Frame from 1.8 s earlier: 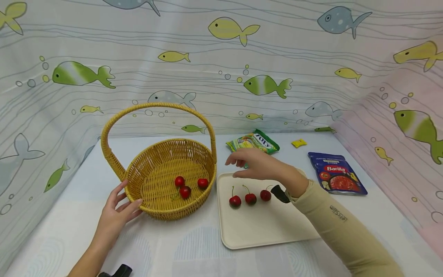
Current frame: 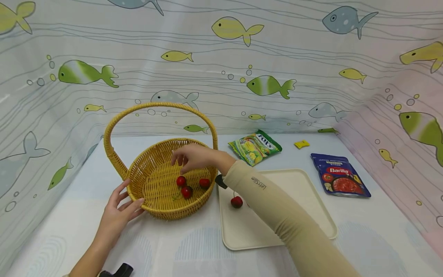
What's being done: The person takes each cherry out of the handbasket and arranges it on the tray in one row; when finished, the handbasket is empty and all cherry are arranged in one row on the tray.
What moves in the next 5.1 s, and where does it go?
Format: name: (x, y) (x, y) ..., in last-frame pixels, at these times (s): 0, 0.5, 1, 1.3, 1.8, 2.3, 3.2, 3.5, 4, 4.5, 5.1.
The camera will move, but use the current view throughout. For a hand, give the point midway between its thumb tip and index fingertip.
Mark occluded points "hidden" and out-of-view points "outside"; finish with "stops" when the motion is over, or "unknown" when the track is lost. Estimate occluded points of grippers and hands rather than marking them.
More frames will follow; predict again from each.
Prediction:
red cherry: (181, 181) (181, 181) (181, 181) (179, 181) (171, 171) (174, 167) (220, 173) (237, 178) (262, 181) (282, 192) (282, 198)
right hand: (172, 171) (166, 169) (173, 178) (174, 181) (167, 173) (168, 170) (213, 175) (229, 180) (255, 186) (275, 195) (277, 200)

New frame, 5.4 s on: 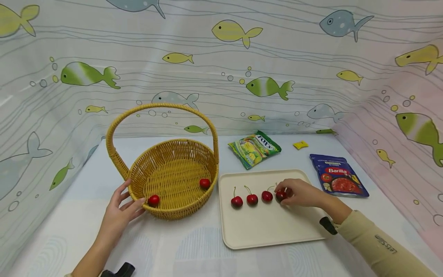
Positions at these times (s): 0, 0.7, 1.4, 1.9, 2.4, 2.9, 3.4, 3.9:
right hand: (275, 199) (274, 184) (241, 171) (216, 170) (192, 174) (169, 177) (155, 181) (151, 190)

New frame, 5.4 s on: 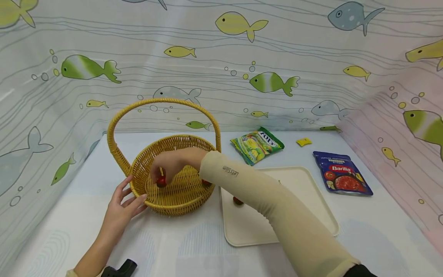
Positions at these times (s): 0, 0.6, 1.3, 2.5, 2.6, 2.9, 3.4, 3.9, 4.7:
red cherry: (161, 182) (185, 170) (226, 170) (285, 184) (288, 184) (298, 188) (300, 195) stops
right hand: (156, 185) (180, 174) (221, 174) (280, 190) (283, 190) (291, 194) (295, 199) (293, 197) (285, 182)

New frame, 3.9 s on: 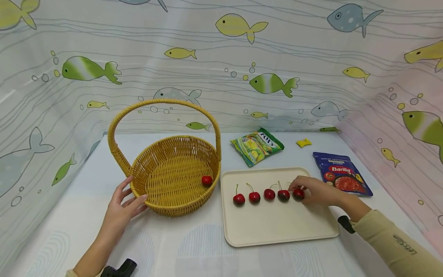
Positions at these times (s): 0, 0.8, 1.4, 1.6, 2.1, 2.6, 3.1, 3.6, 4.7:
red cherry: (207, 181) (207, 181) (207, 181) (207, 181) (207, 181) (207, 181) (207, 181) (207, 181) (197, 176)
right hand: (293, 197) (285, 183) (256, 172) (248, 170) (225, 168) (203, 173) (191, 174) (190, 179) (193, 178)

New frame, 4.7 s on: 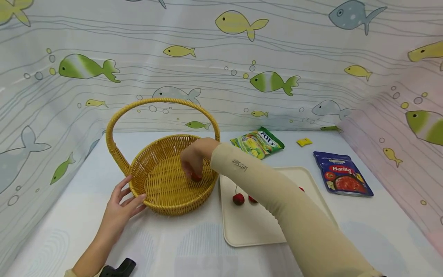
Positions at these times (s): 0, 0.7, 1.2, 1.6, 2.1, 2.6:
red cherry: (197, 176) (208, 171) (247, 173) (269, 178) (297, 184) (314, 188)
right hand: (192, 178) (202, 174) (239, 178) (263, 185) (291, 189) (308, 194)

